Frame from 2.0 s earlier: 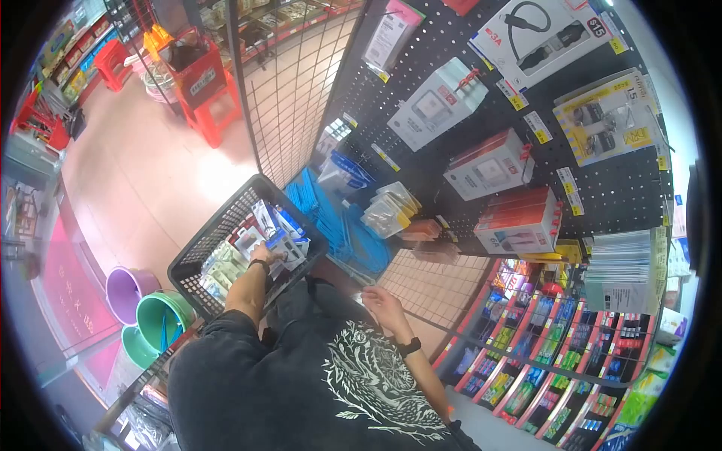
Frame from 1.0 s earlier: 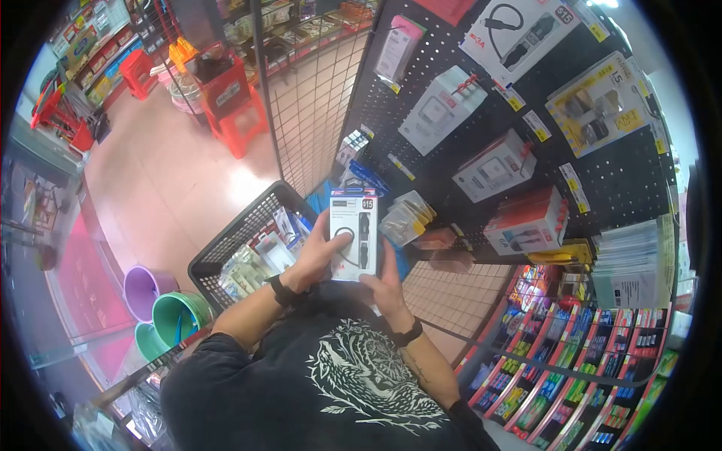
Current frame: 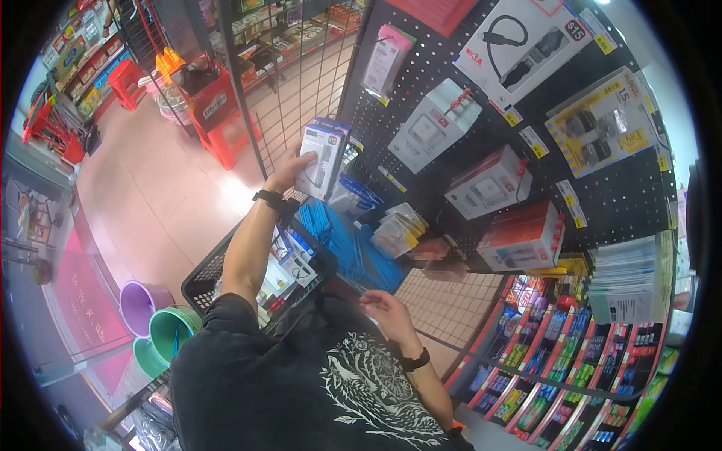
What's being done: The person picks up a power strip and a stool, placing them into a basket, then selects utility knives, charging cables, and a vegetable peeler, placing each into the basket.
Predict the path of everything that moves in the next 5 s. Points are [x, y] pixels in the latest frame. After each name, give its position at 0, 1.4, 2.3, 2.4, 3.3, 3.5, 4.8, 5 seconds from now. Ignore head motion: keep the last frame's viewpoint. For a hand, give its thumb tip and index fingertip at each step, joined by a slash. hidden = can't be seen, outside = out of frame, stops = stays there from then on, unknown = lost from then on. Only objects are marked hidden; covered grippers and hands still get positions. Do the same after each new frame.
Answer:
bunch of blue-and-white cable boxes: [322, 159] [330, 156] [331, 156] [333, 154] [355, 127] stops
blue-and-white cable box: hidden hidden hidden hidden [297, 263] [297, 263] [343, 272] [350, 252]
left hand: [315, 155]/[318, 137] [324, 150]/[327, 133] [325, 152]/[331, 134] [328, 150]/[333, 131] [336, 145]/[331, 128] [304, 190]/[302, 180] [342, 273]/[349, 244] [343, 252]/[341, 226]
right hand: [367, 307]/[365, 294] [373, 305]/[372, 293] [372, 306]/[371, 294] [372, 306]/[371, 294] [370, 309]/[369, 298] [366, 312]/[364, 300] [344, 297]/[354, 273] [359, 284]/[369, 267]

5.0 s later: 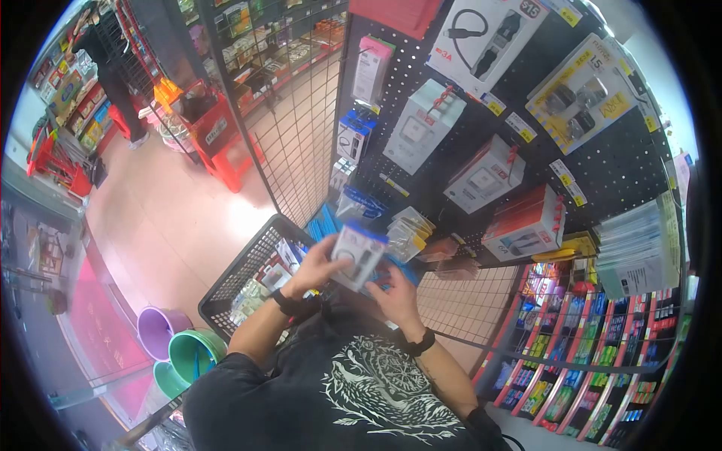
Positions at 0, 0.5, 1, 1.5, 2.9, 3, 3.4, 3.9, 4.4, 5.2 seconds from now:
blue-and-white cable box: [357, 256] [325, 169] [344, 148] [343, 145] [343, 145] [343, 145] [343, 145] [343, 145] [343, 145] hidden
blue-and-white USB cable box: hidden hidden hidden hidden [317, 277] [317, 277] [311, 282] [317, 268] [360, 260] [337, 152]
left hand: [349, 257]/[346, 232] [322, 169]/[319, 154] [340, 152]/[338, 140] [315, 216]/[314, 213] [302, 251]/[300, 248] [304, 257]/[302, 253] [299, 281]/[285, 275] [300, 270]/[294, 252] [344, 260]/[335, 226] [327, 150]/[328, 137]
right hand: [368, 286]/[377, 269] [377, 306]/[376, 295] [379, 309]/[377, 298] [381, 309]/[380, 299] [377, 313]/[377, 303] [375, 312]/[375, 303] [364, 314]/[363, 303] [362, 314]/[366, 294] [377, 291]/[383, 271] [381, 309]/[380, 299]

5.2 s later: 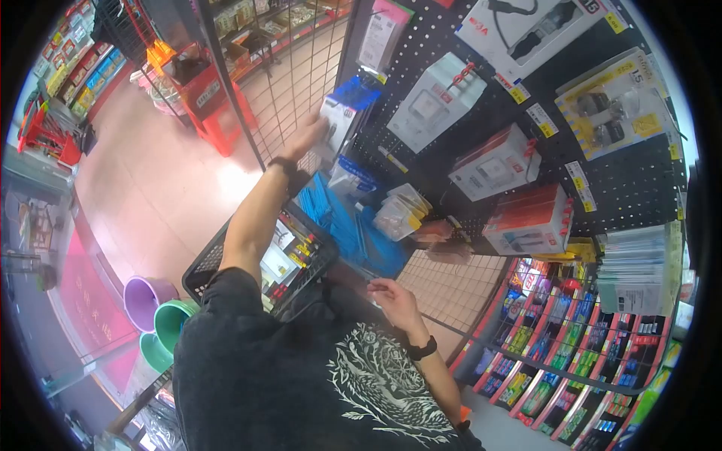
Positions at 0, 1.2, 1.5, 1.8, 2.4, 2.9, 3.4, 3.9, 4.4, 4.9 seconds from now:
blue-and-white USB cable box: hidden [283, 235] [279, 234] [299, 252] [308, 248] [353, 186] [325, 131] stops
white power bank box: hidden hidden hidden hidden hidden hidden [282, 273] [282, 273] [266, 255] [274, 254]
left hand: [327, 118]/[329, 104] [280, 238]/[273, 213] [278, 235]/[266, 212] [285, 252]/[283, 230] [295, 248]/[291, 216] [329, 182]/[331, 167] [311, 129]/[313, 117] [313, 134]/[309, 124] [283, 261]/[273, 259] [286, 268]/[263, 275]
right hand: [374, 294]/[373, 282] [371, 300]/[373, 291] [366, 302]/[369, 293] [365, 298]/[368, 289] [341, 286]/[351, 252] [369, 267]/[379, 245] [374, 292]/[374, 279] [386, 281]/[387, 268] [351, 256]/[350, 250] [321, 282]/[321, 277]

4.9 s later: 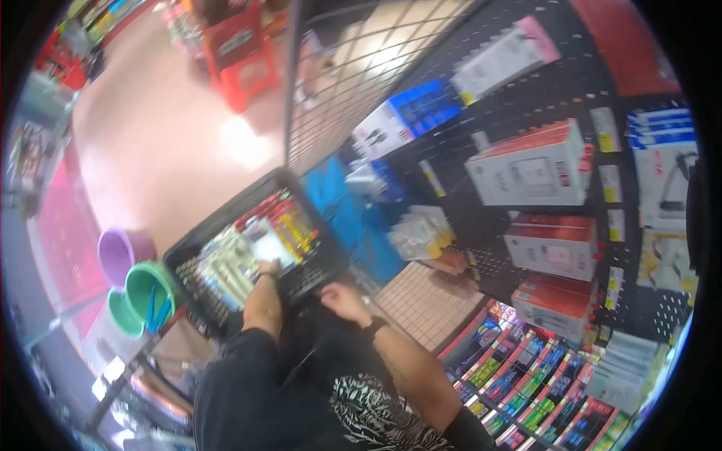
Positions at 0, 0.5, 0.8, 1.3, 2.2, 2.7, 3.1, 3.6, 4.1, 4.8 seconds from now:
white power bank box: [271, 245] [272, 253] [349, 298] [420, 228] [445, 172] [445, 172] [445, 172] [445, 172] [445, 172] hidden
white power bank box: hidden hidden hidden hidden hidden [272, 252] [274, 250] [294, 251] [406, 229] [429, 183]
left hand: [280, 259]/[253, 260] [272, 269]/[268, 260] [318, 311]/[319, 283] [391, 227]/[393, 215] [394, 201]/[390, 188] [274, 260]/[262, 262] [281, 255]/[260, 260] [290, 267]/[284, 250] [387, 239]/[392, 201] [419, 181]/[424, 155]
right hand: [324, 299]/[324, 291] [334, 294]/[333, 285] [334, 303]/[334, 274] [402, 244]/[408, 228] [396, 279]/[397, 266] [384, 297]/[383, 288] [380, 300]/[380, 293] [352, 292]/[357, 274] [412, 247]/[423, 234] [395, 284]/[404, 269]

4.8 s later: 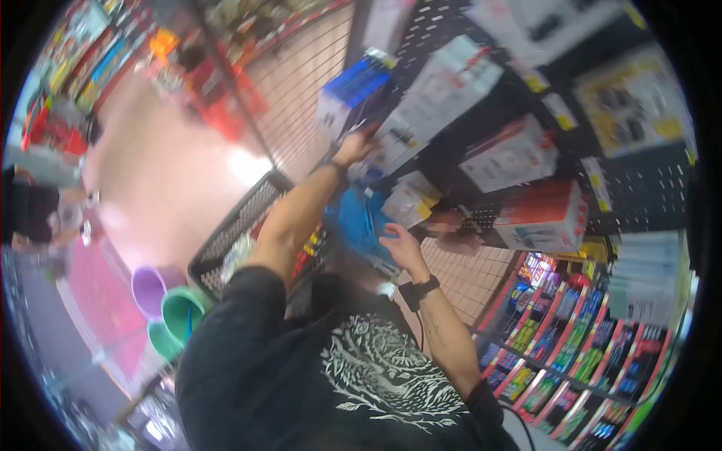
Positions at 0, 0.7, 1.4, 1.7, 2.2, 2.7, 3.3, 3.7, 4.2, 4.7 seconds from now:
yellow-and-red utility knife pack: hidden [296, 226] [296, 219] [296, 218] [287, 227] [368, 233] [466, 287] [494, 296] [495, 281] [512, 248]
yellow-and-red utility knife pack: hidden [290, 235] [297, 222] [297, 222] [288, 230] [353, 234] [429, 274] [425, 272] [416, 273] [411, 269]
left hand: [380, 146]/[379, 124] [297, 230]/[294, 236] [314, 225]/[302, 233] [311, 227]/[298, 229] [299, 231]/[297, 231] [360, 265]/[366, 241] [429, 287]/[433, 279] [425, 284]/[429, 276] [419, 283]/[420, 276] [411, 283]/[413, 275]
right hand: [380, 240]/[388, 226] [380, 263]/[380, 258] [382, 272]/[382, 268] [384, 278]/[383, 272] [377, 272]/[376, 268] [380, 269]/[384, 246] [448, 300]/[457, 282] [474, 300]/[485, 290] [480, 282]/[487, 273] [499, 253]/[502, 260]

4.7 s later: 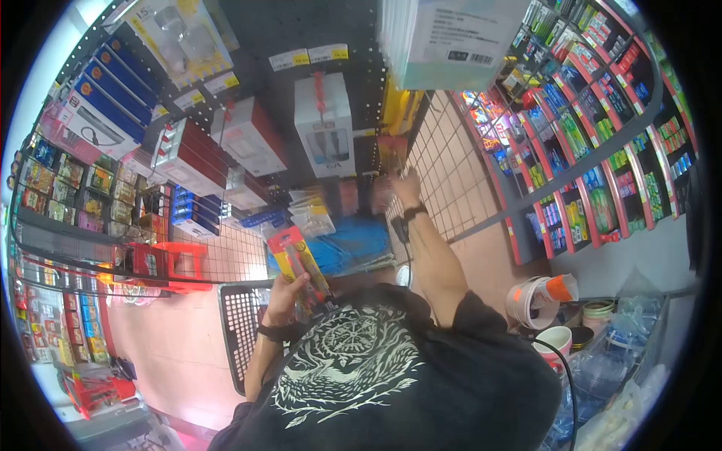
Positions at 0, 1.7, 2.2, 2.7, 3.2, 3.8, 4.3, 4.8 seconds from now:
utility knife pack with white back: [264, 297] [264, 297] [284, 296] [265, 308] [286, 270] [405, 205] [395, 204] [381, 172]
left hand: [307, 277]/[309, 269] [276, 316]/[280, 317] [296, 296]/[297, 296] [277, 312]/[280, 312] [284, 294]/[296, 286] [307, 264]/[313, 258] [288, 282]/[294, 276] [265, 293]/[273, 291]
right hand: [390, 173]/[404, 172] [397, 160]/[401, 168] [414, 245]/[418, 249] [378, 270]/[379, 265] [294, 285]/[276, 259] [396, 218]/[411, 207] [388, 217]/[403, 204] [376, 177]/[385, 167]

